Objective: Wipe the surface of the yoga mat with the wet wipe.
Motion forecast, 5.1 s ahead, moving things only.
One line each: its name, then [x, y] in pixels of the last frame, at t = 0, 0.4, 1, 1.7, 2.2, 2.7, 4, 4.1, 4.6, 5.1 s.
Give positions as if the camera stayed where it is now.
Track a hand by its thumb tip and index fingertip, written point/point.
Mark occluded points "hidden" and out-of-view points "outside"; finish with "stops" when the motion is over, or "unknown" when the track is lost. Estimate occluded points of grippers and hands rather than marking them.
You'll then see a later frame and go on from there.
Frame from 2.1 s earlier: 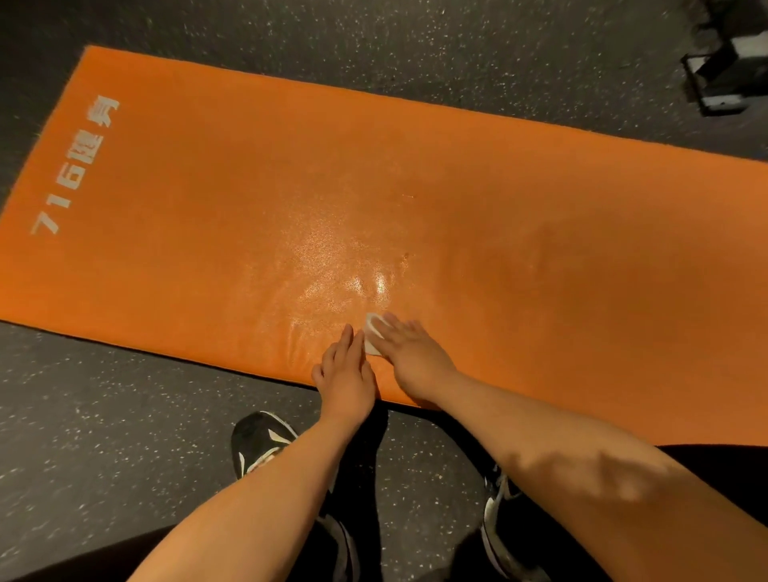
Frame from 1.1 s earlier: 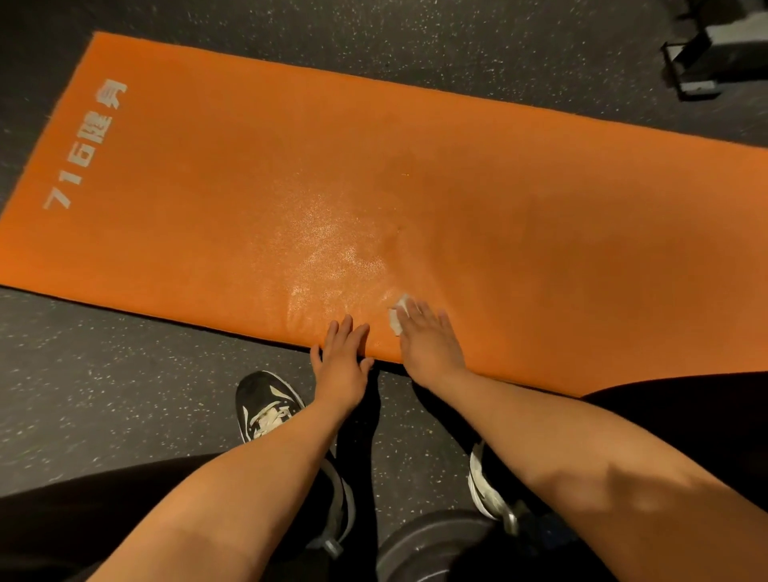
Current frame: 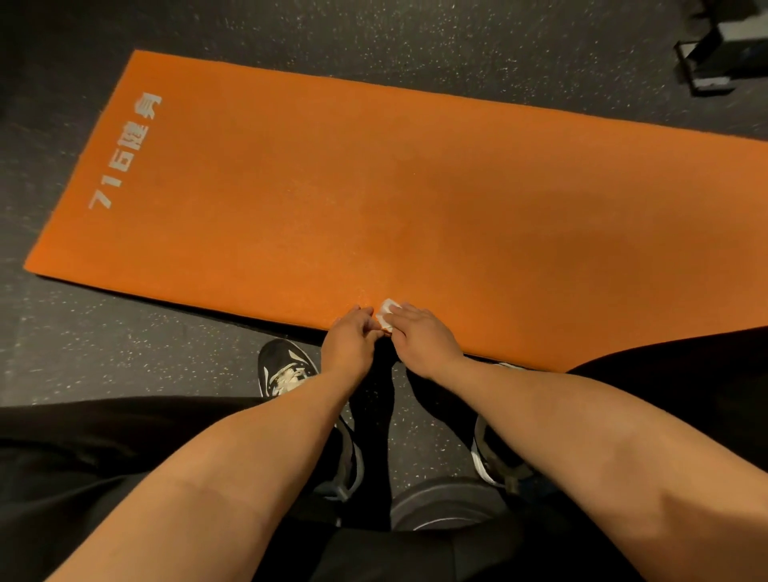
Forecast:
white wet wipe: [389, 314] [394, 303] [438, 255] [378, 247] [401, 232] [416, 216] [417, 217] [392, 225] [414, 189] [421, 179]
left hand: [376, 330]/[378, 331] [380, 330]/[385, 314] [382, 288]/[381, 266] [366, 266]/[361, 244] [370, 268]/[364, 245] [364, 251]/[357, 226] [372, 244]/[367, 220] [374, 242]/[372, 216] [372, 217]/[366, 196] [369, 216]/[364, 192]
right hand: [395, 328]/[385, 310] [394, 321]/[383, 300] [441, 278]/[441, 244] [389, 260]/[378, 234] [412, 255]/[402, 221] [414, 235]/[417, 205] [412, 240]/[416, 210] [396, 243]/[392, 218] [411, 205]/[415, 183] [418, 199]/[422, 169]

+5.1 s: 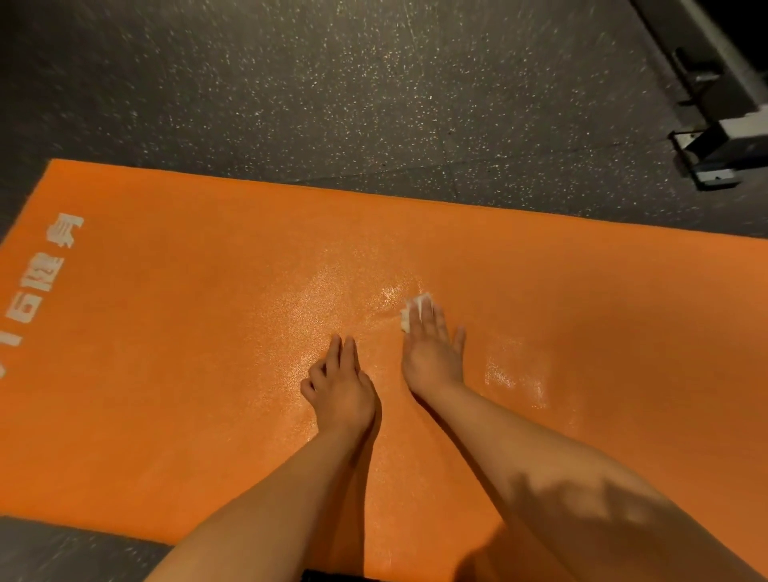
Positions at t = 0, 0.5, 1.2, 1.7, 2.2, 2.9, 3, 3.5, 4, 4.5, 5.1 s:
white wet wipe: [416, 312] [386, 301] [400, 289] [419, 274] [421, 286] [405, 256] [408, 264] [378, 255] [383, 227] [365, 209] [440, 217]
left hand: [355, 370]/[347, 336] [353, 349]/[342, 318] [352, 338]/[351, 309] [366, 323]/[354, 295] [367, 324]/[358, 295] [360, 307]/[354, 278] [362, 306]/[356, 279] [361, 291]/[355, 270] [372, 251]/[365, 229] [371, 251]/[359, 226] [396, 253]/[389, 227]
right hand: [415, 338]/[416, 300] [390, 331]/[384, 288] [401, 313]/[400, 280] [414, 296]/[422, 266] [401, 319]/[411, 278] [400, 289]/[395, 250] [393, 294]/[397, 258] [376, 282]/[369, 249] [383, 250]/[374, 220] [376, 235]/[357, 204] [430, 251]/[429, 209]

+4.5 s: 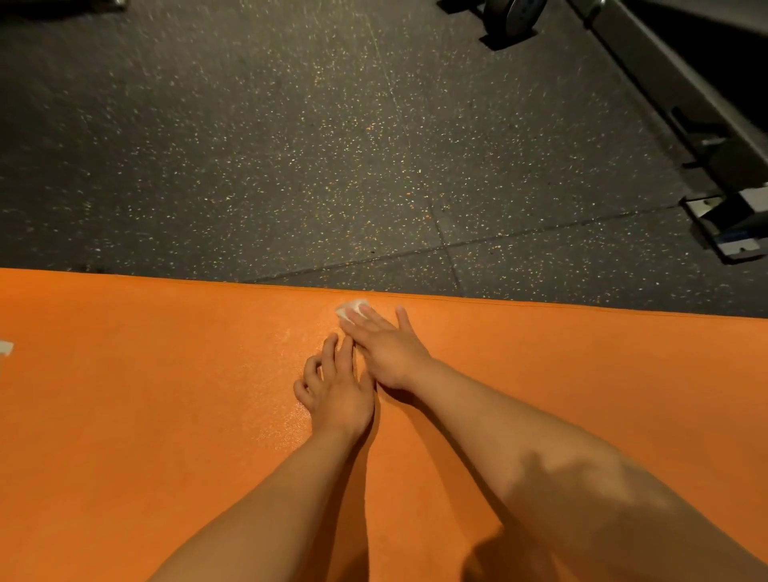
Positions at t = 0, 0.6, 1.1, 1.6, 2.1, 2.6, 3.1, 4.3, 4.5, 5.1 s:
white wet wipe: [354, 314] [442, 319] [407, 373] [409, 472] [438, 466] [407, 430] [362, 433] outside outside outside
left hand: [364, 367]/[347, 335] [393, 369]/[384, 335] [395, 396]/[387, 364] [393, 519]/[383, 467] [391, 551]/[376, 499] [358, 562]/[337, 515] outside/[284, 540] outside outside outside
right hand: [368, 345]/[344, 309] [433, 361]/[429, 311] [413, 410]/[395, 369] [422, 512]/[393, 476] [440, 510]/[422, 464] [400, 472]/[391, 425] [362, 472]/[347, 427] outside outside outside

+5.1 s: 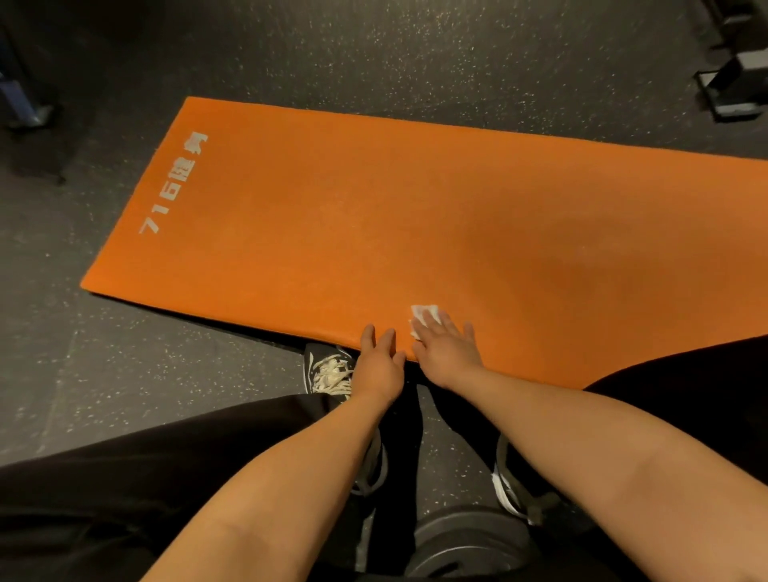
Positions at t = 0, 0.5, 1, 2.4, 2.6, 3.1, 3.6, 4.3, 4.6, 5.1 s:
white wet wipe: [425, 319] [435, 321] [419, 313] [391, 292] [379, 282] [388, 297] [392, 311] [425, 322] [416, 315] [452, 319]
left hand: [400, 351]/[390, 329] [410, 349]/[409, 329] [393, 338]/[391, 320] [405, 310]/[402, 283] [399, 297]/[390, 271] [403, 309]/[400, 290] [408, 328]/[402, 306] [441, 342]/[438, 318] [433, 332]/[429, 310] [460, 338]/[463, 315]
right hand: [418, 341]/[413, 316] [433, 344]/[429, 318] [424, 338]/[413, 314] [438, 318]/[437, 301] [438, 319]/[438, 301] [459, 326]/[457, 308] [456, 336]/[457, 314] [472, 348]/[474, 329] [482, 347]/[478, 325] [499, 343]/[490, 323]

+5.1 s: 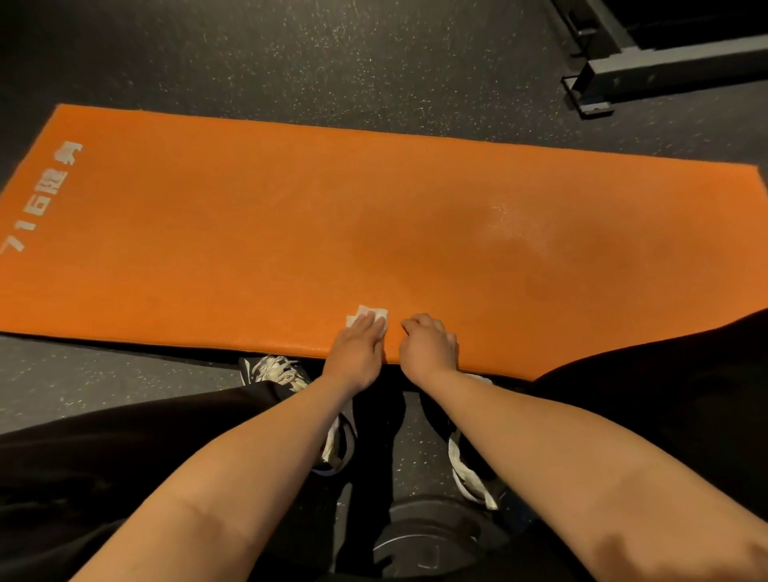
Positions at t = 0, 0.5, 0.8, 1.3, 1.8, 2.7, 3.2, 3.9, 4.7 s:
white wet wipe: [368, 318] [370, 315] [323, 298] [324, 289] [341, 311] [377, 323] [385, 318] stops
left hand: [377, 336]/[379, 313] [377, 338]/[384, 310] [341, 313]/[332, 292] [339, 303]/[333, 283] [358, 327]/[355, 305] [369, 315]/[372, 317] [379, 306]/[369, 297] [375, 304]/[361, 300] [364, 331]/[366, 315]
right hand: [413, 336]/[404, 317] [391, 314]/[389, 295] [391, 313]/[388, 297] [399, 315]/[394, 302] [404, 328]/[402, 310] [381, 336]/[371, 331] [394, 315]/[396, 310] [396, 321]/[381, 302] [391, 335]/[391, 303]

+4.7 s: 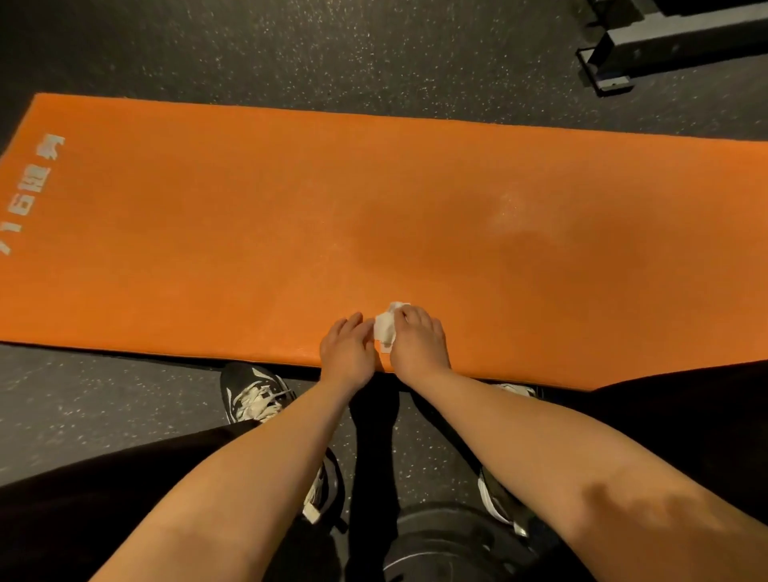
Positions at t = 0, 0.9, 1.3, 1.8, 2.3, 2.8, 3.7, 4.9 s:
white wet wipe: [390, 325] [372, 267] [380, 280] [364, 303] [377, 266] [398, 237] [397, 216] [390, 173]
left hand: [369, 335]/[371, 316] [348, 306]/[341, 280] [352, 311]/[343, 288] [356, 317]/[349, 294] [357, 275]/[347, 258] [348, 269]/[339, 250] [342, 247]/[337, 226] [339, 199]/[331, 181]
right hand: [398, 339]/[397, 304] [372, 288]/[368, 256] [379, 296]/[381, 271] [374, 322]/[368, 288] [396, 276]/[398, 241] [386, 261]/[387, 224] [397, 236]/[395, 204] [392, 186]/[391, 159]

